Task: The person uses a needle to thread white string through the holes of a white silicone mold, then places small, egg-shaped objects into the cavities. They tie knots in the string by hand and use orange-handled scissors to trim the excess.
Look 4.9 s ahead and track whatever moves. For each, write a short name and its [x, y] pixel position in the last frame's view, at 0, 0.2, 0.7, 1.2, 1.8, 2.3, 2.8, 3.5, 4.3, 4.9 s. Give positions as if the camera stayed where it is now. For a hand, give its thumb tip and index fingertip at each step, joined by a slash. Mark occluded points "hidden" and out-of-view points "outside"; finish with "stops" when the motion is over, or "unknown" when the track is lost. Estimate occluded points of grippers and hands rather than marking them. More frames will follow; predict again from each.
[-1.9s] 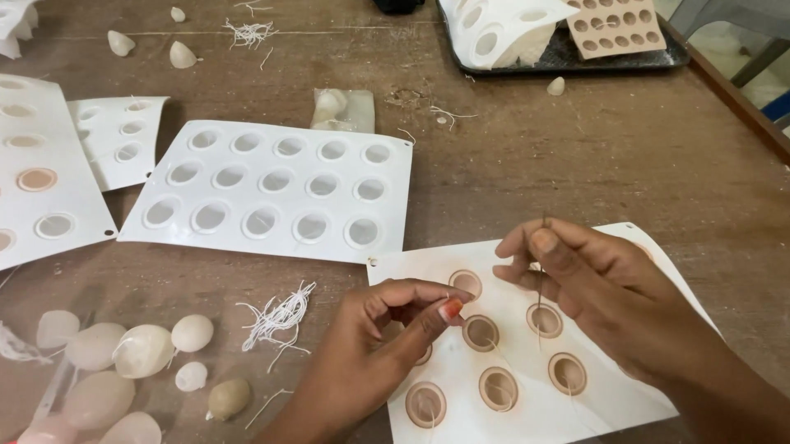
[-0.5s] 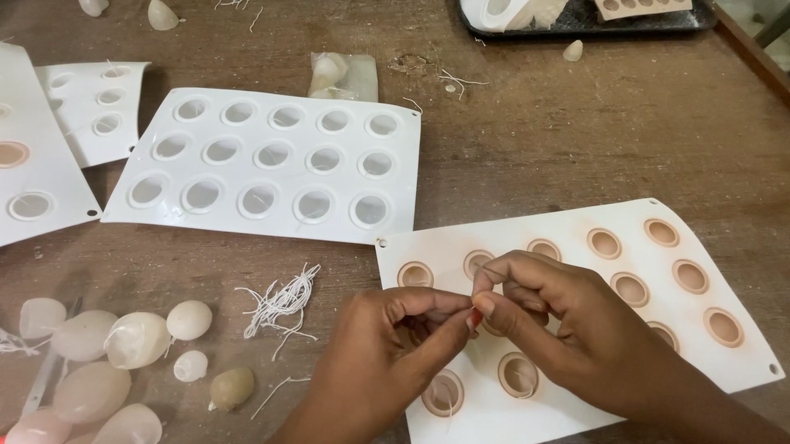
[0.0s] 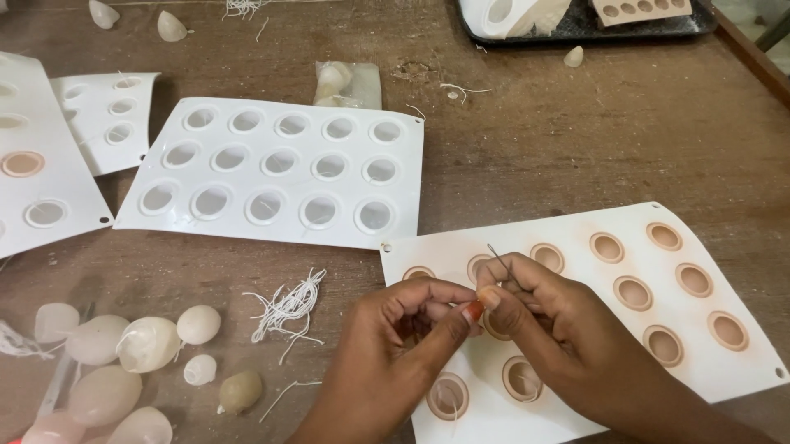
long metal needle: [504, 264] [503, 259] [499, 301] [487, 306] [485, 309] [485, 309] [483, 311] [484, 309] [482, 311] [493, 319]
short white string: [469, 306] [470, 301] [459, 281] [465, 282] [467, 285] [470, 287] [460, 291] [455, 289] [458, 294] [465, 299]
left hand: [470, 319]/[482, 311] [465, 314]/[476, 307] [449, 294]/[461, 289] [452, 294]/[467, 290] [455, 298]/[467, 293] [458, 300]/[473, 291] [459, 300]/[472, 291] [457, 304]/[468, 284] [446, 316]/[448, 297] [472, 317]/[471, 279]
right hand: [490, 302]/[475, 305] [505, 298]/[487, 302] [496, 326]/[488, 312] [488, 332]/[475, 316] [486, 343]/[476, 327] [484, 337]/[474, 327] [483, 339]/[470, 330] [486, 334]/[476, 320] [488, 342]/[476, 318] [481, 346]/[479, 357]

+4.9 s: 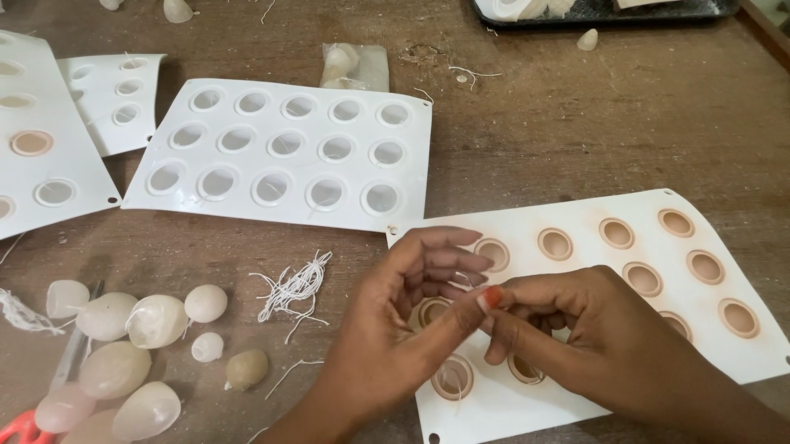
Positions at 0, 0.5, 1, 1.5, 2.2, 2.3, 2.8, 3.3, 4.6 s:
white silicone mold with brown-stained cavities: [575, 302] [575, 302] [575, 302] [577, 301] [618, 332] [616, 333] [615, 335] [609, 333] [605, 335]
long metal needle: [496, 300] [573, 280] [655, 369] outside [612, 302] [609, 302] [590, 285] [588, 282] hidden
short white string: [469, 279] [494, 290] [559, 381] [680, 366] [644, 368] [644, 370] [619, 365] [622, 368] [602, 333]
left hand: [476, 295]/[475, 257] [475, 303]/[490, 290] [574, 385]/[579, 377] [556, 242]/[533, 209] [614, 246]/[598, 231] [612, 244]/[595, 232] [609, 247]/[596, 237] [604, 253]/[592, 243] [607, 263]/[593, 245]
right hand: [484, 326]/[482, 337] [557, 301]/[549, 291] [654, 362]/[656, 374] outside [618, 317]/[608, 324] [610, 306]/[599, 311] [597, 292]/[592, 306] [582, 289]/[586, 312] [599, 283]/[639, 264]

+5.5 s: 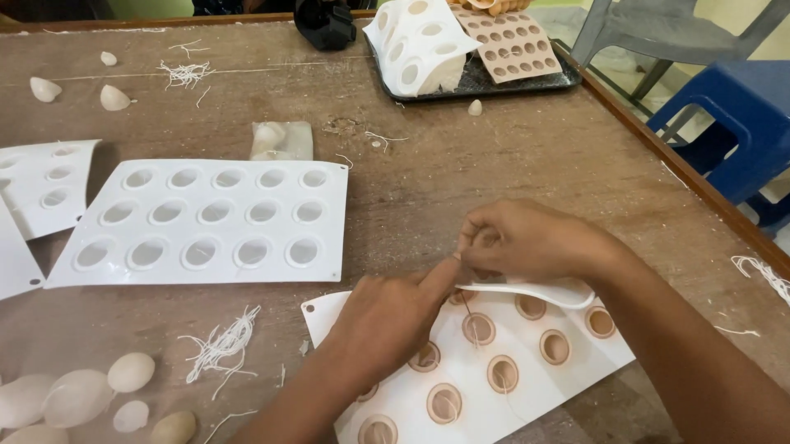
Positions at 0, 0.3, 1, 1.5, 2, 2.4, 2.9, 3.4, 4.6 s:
long metal needle: hidden [443, 263] [446, 244] [456, 232] [457, 227] [458, 225] [463, 217] [464, 216] [480, 202]
short white string: [469, 311] [465, 312] [450, 280] [451, 270] [448, 266] [448, 265] hidden hidden hidden
left hand: [430, 320]/[451, 276] [434, 328]/[449, 286] [431, 331]/[449, 287] [441, 296]/[444, 284] [440, 294]/[438, 285] [455, 303]/[445, 280] [455, 300]/[434, 260] [458, 296]/[434, 260] [468, 305]/[455, 293]
right hand: [459, 258]/[469, 265] [444, 264]/[445, 278] [445, 241]/[447, 255] [460, 216]/[457, 224] [466, 206]/[462, 212] [466, 209]/[461, 215] [461, 208]/[460, 218] [462, 209]/[460, 218] [478, 202]/[474, 210]

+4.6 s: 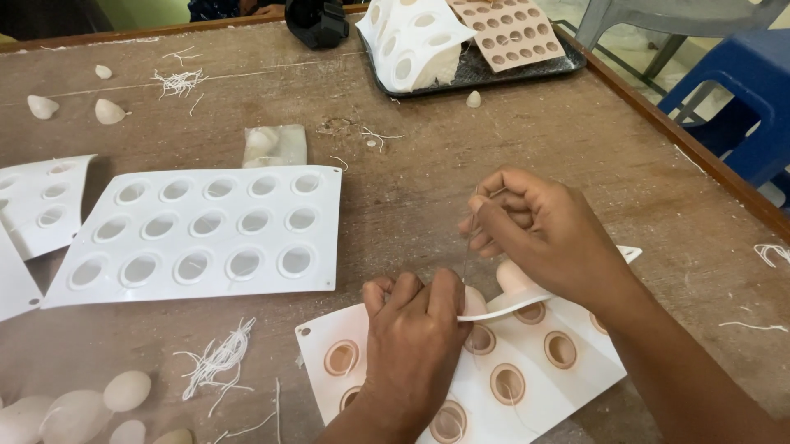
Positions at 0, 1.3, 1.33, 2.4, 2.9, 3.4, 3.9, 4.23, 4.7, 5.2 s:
white silicone mold with brown-stained cavities: [479, 343] [476, 340] [477, 340] [487, 342] [487, 342] [475, 333] [483, 325] stops
long metal needle: [480, 207] [480, 300] [479, 300] hidden hidden [517, 264] [495, 257] [405, 404] [277, 405] [376, 368]
short white string: hidden [448, 302] [448, 302] [434, 285] [442, 288] [450, 290] stops
short white string: [241, 432] [241, 432] [241, 432] [241, 432] [241, 432] [241, 432] [241, 432] [243, 434] [250, 414] [320, 403]
left hand: [471, 317]/[456, 307] [434, 294]/[425, 281] [435, 293]/[426, 281] [451, 321]/[454, 317] [452, 321]/[449, 324] [391, 283]/[390, 263] [242, 393]/[263, 368] outside/[236, 425] outside/[208, 440] outside/[220, 412]
right hand: [478, 208]/[474, 215] [468, 323]/[458, 315] [467, 325]/[453, 315] [466, 331]/[491, 340] [475, 337]/[502, 344] [496, 287]/[509, 289] [487, 267]/[474, 253] [387, 420]/[380, 410] outside/[251, 420] [355, 401]/[360, 395]

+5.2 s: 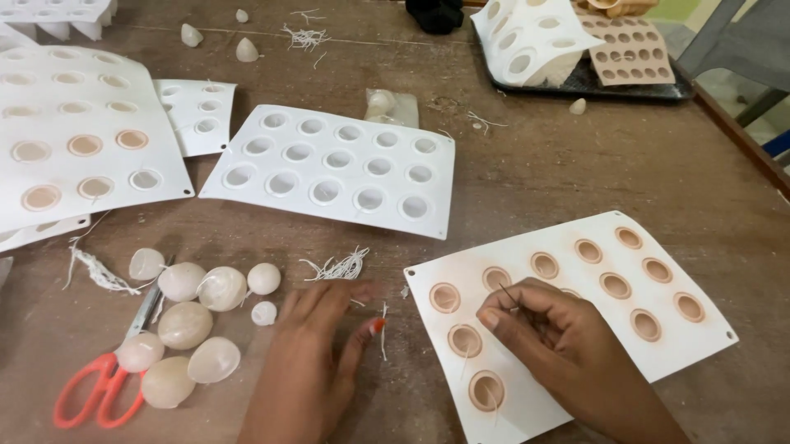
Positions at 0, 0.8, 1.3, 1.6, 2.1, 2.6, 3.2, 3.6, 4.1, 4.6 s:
long metal needle: [509, 297] [590, 327] [622, 336] [572, 345] [582, 335] [579, 334] stops
short white string: [448, 319] [553, 325] [567, 313] [555, 325] [561, 333] [559, 327] [557, 327] stops
left hand: [379, 332]/[381, 299] [566, 331]/[569, 325] [551, 327]/[556, 310] [551, 332]/[556, 318] [563, 345]/[561, 323] [553, 341]/[554, 321] stops
right hand: [489, 318]/[486, 318] [564, 342]/[550, 349] [665, 330]/[617, 334] [594, 356]/[582, 343] [600, 354]/[588, 328] [593, 347]/[591, 330] [594, 348]/[588, 330] [592, 349]/[585, 332] stops

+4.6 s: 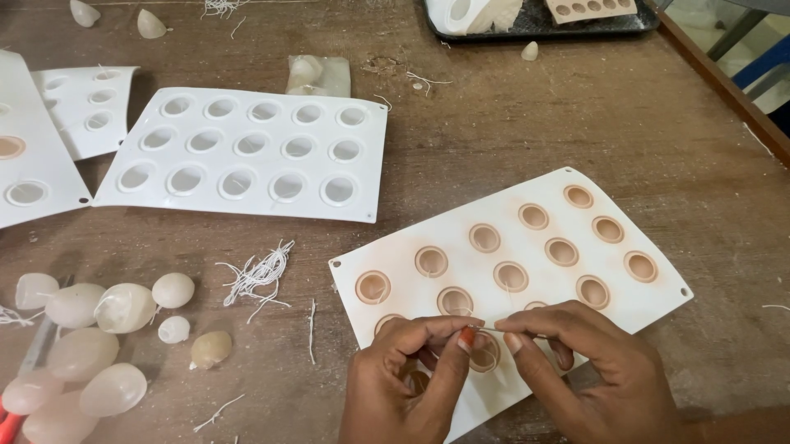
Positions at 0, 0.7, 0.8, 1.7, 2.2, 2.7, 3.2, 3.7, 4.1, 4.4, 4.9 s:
white silicone mold with brown-stained cavities: [510, 279] [510, 279] [510, 279] [510, 279] [510, 279] [510, 279] [510, 279] [510, 279] [522, 287] [514, 287] [534, 291]
long metal needle: [502, 331] [501, 332] [501, 332] [498, 329] [490, 335] [489, 334] [519, 356] [594, 373] [744, 284] [743, 297] [591, 280]
short white string: [473, 327] [475, 327] [474, 327] [466, 313] [465, 319] [462, 322] [465, 337] [524, 378] [674, 333] [703, 333] [608, 330]
left hand: [463, 342]/[467, 317] [465, 344]/[472, 316] [466, 345]/[471, 317] [454, 355]/[456, 329] [453, 349]/[458, 328] [450, 348]/[450, 335] [473, 362]/[459, 299] [526, 383]/[519, 375] [546, 258]/[508, 224] [546, 222]/[522, 209] [565, 212]/[556, 204]
right hand: [516, 347]/[509, 326] [513, 350]/[503, 327] [513, 350]/[504, 327] [510, 348]/[513, 323] [500, 375]/[503, 337] [496, 376]/[502, 345] [517, 363]/[518, 335] [583, 376]/[585, 369] [737, 285]/[712, 282] [749, 291]/[739, 279] [586, 283]/[585, 293]

